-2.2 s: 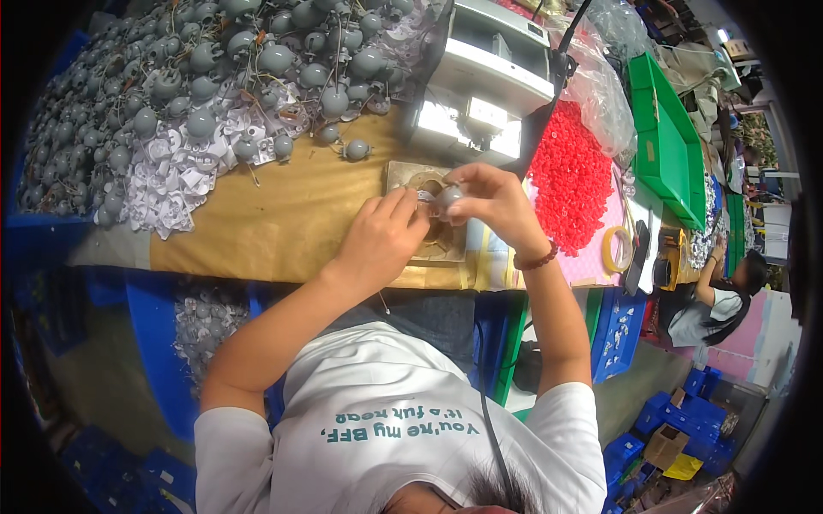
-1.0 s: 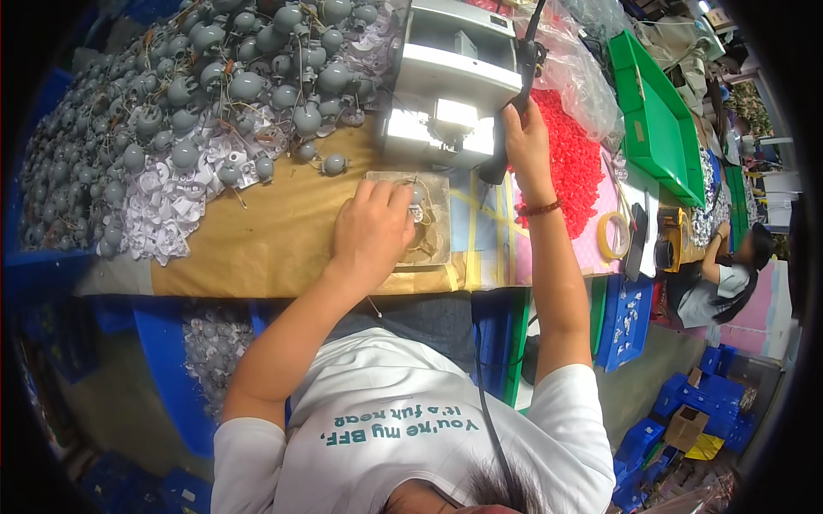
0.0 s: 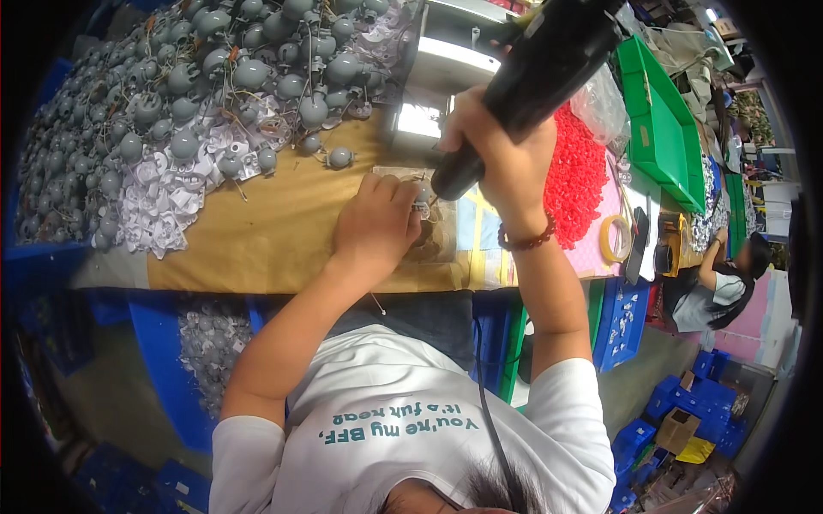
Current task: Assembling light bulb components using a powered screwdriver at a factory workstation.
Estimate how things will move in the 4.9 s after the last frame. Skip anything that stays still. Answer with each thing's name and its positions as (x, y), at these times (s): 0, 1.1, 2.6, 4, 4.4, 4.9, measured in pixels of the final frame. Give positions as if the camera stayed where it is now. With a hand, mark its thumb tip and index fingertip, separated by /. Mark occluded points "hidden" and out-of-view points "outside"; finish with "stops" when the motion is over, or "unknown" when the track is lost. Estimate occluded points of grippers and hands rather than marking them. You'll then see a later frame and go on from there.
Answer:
black electric screwdriver: (534, 84) (517, 158) (522, 109) stops
left hand: (414, 217)/(414, 190) (411, 216)/(412, 194) (411, 221)/(416, 194) (249, 296)/(244, 293) (258, 178)/(261, 160) (346, 238)/(346, 224)
right hand: (454, 102)/(468, 89) (421, 187)/(438, 165) (444, 146)/(433, 152) (540, 188)/(538, 185) (540, 190)/(540, 180) (489, 226)/(494, 219)

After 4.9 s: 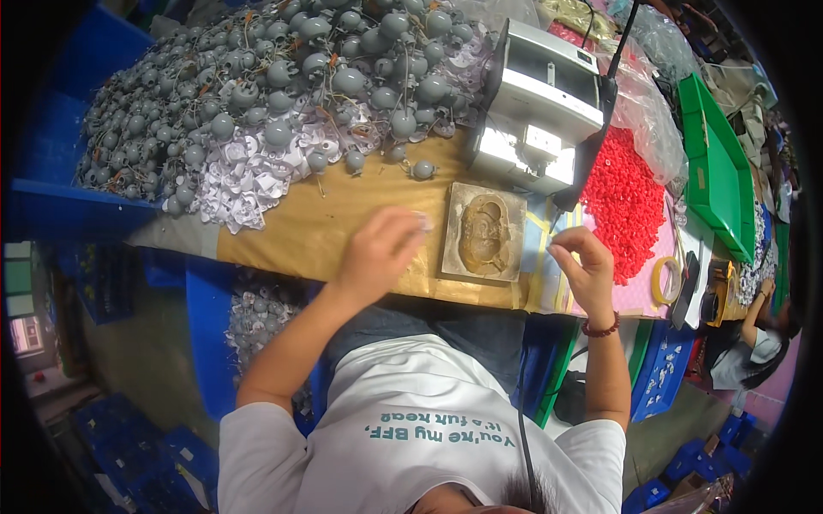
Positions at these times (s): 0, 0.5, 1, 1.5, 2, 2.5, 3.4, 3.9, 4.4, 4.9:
grey bulb shells on a cord: hidden hidden hidden (415, 214) (444, 288) (463, 273) (485, 230) (503, 212) (492, 213) (496, 211)
white plastic base: (423, 224) (483, 225) (482, 223) (484, 224) (484, 224) (484, 224) (488, 225) (488, 223) (481, 224) (496, 228)
left hand: (421, 244)/(423, 230) (468, 232)/(481, 204) (318, 112)/(330, 100) (418, 172)/(416, 166) (463, 260)/(468, 247) (468, 280)/(476, 266) (462, 251)/(486, 226) (462, 252)/(483, 228) (467, 250)/(481, 229) (484, 236)/(491, 210)
right hand: (551, 252)/(557, 246) (489, 239)/(495, 232) (489, 239)/(491, 223) (504, 229)/(513, 196) (500, 255)/(496, 244) (496, 249)/(490, 232) (538, 254)/(539, 229) (527, 217)/(518, 194) (491, 225)/(506, 212) (582, 152)/(601, 137)

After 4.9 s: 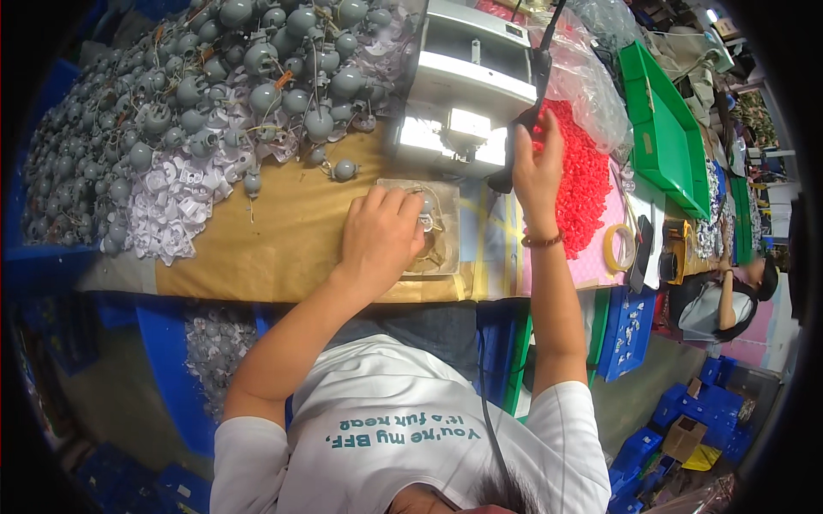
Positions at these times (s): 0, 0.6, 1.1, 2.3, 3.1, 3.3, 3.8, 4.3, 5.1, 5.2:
black electric screwdriver: (525, 122) (601, 79) (517, 96) (519, 149) (522, 123) stops
grey bulb shells on a cord: (426, 203) (423, 207) (422, 207) (416, 211) (425, 215) (422, 217) (338, 277) hidden hidden hidden
white plastic base: (426, 222) (423, 224) (422, 222) hidden hidden (426, 229) (337, 293) hidden hidden hidden
left hand: (416, 230)/(420, 203) (417, 228)/(420, 201) (417, 228)/(414, 203) (416, 228)/(414, 205) (413, 233)/(417, 210) (411, 234)/(416, 210) (330, 297)/(330, 266) (279, 407)/(278, 402) (196, 184)/(187, 164) (302, 225)/(294, 199)
right hand: (514, 130)/(535, 112) (518, 67)/(551, 54) (436, 132)/(469, 105) (432, 185)/(445, 154) (430, 192)/(428, 188) (430, 161)/(422, 166) (452, 194)/(435, 191) (548, 185)/(547, 176) (563, 179)/(563, 173) (544, 188)/(540, 177)

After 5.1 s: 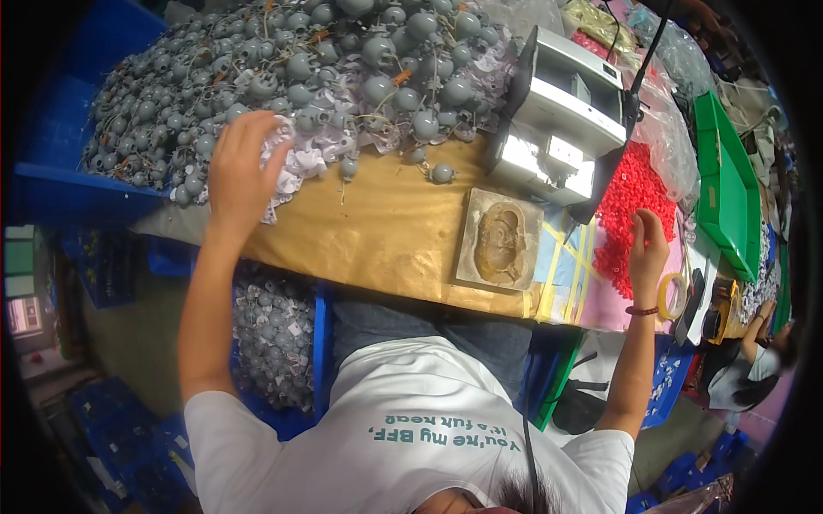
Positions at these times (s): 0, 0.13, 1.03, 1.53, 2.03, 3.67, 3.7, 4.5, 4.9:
grey bulb shells on a cord: (424, 125) (424, 125) (424, 125) (436, 161) (380, 202) (482, 260) (481, 260) (479, 233) (513, 245)
white plastic base: hidden (405, 202) (499, 231) stops
left hand: (294, 154)/(289, 133) (400, 216)/(398, 189) (379, 131)/(388, 115) (393, 168)/(398, 155) (349, 175)/(358, 147) (494, 272)/(490, 238) (494, 272)/(490, 239) (487, 250)/(497, 234) (488, 248)/(502, 235)
right hand: (635, 220)/(635, 213) (618, 224)/(616, 213) (503, 249)/(504, 236) (537, 224)/(539, 209) (523, 235)/(521, 224) (515, 256)/(508, 237) (516, 255)/(507, 237) (516, 267)/(507, 241) (554, 269)/(554, 248)

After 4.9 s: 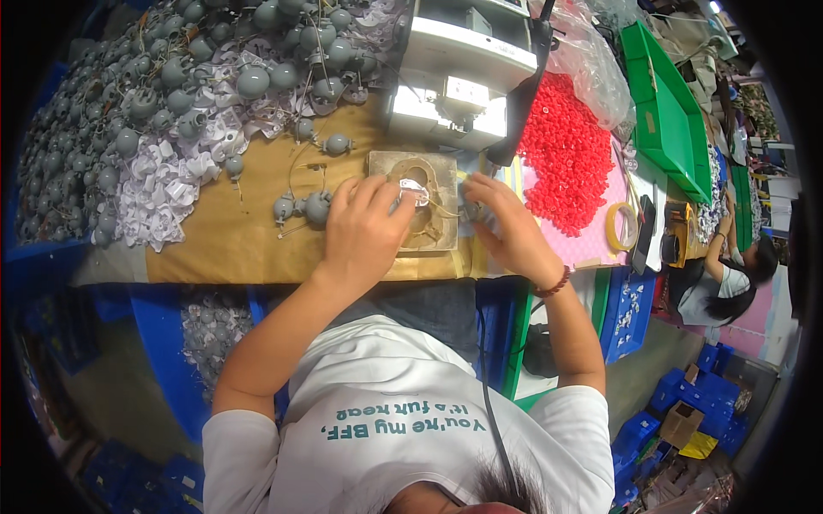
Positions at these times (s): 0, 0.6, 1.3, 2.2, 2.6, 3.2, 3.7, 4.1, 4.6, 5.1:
black electric screwdriver: (525, 96) (525, 96) (525, 96) (609, 48) (524, 51) (533, 124) (524, 138) (551, 105) (526, 94) (526, 94)
grey bulb shells on a cord: (431, 203) (439, 178) (421, 176) (422, 175) (419, 180) stops
white plastic base: (414, 193) (413, 194) (409, 195) (421, 194) (421, 195) (420, 195) (419, 196) (418, 196) (374, 237) (325, 285)
left hand: (401, 212)/(413, 195) (401, 222)/(411, 205) (411, 201)/(410, 178) (412, 202)/(413, 176) (412, 202)/(412, 175) (410, 202)/(412, 177) (409, 200)/(411, 180) (412, 201)/(409, 170) (413, 207)/(413, 179) (412, 203)/(412, 176)
right hand: (482, 221)/(476, 198) (446, 193)/(441, 153) (424, 192)/(422, 149) (522, 38)/(563, 16) (452, 70)/(474, 56) (419, 156)/(442, 110) (417, 168)/(462, 103) (466, 123)/(497, 84) (454, 167)/(458, 151) (434, 128)/(426, 132)

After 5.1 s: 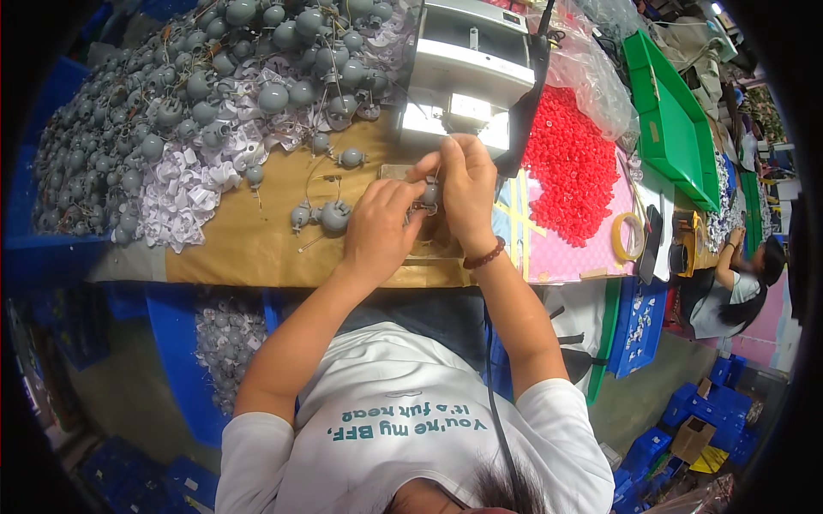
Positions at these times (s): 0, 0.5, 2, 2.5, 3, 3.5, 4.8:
grey bulb shells on a cord: (430, 194) (268, 319) hidden hidden hidden hidden hidden
grey bulb shells on a cord: (334, 216) (334, 216) (334, 216) (334, 216) (330, 216) (251, 243) (395, 234)
white plastic base: (338, 287) (291, 332) hidden hidden hidden hidden hidden
white plastic base: hidden hidden (305, 185) (431, 211) (422, 202) stops
left hand: (422, 214)/(422, 188) (285, 332)/(268, 292) (310, 210)/(303, 194) (422, 219)/(425, 205) (353, 239)/(356, 206) (247, 256)/(244, 200) (411, 246)/(400, 212)
right hand: (441, 143)/(434, 147) (537, 163)/(527, 152) (533, 176)/(533, 168) (531, 168)/(534, 165) (529, 169)/(534, 165) (452, 210)/(458, 198) (437, 226)/(425, 207)

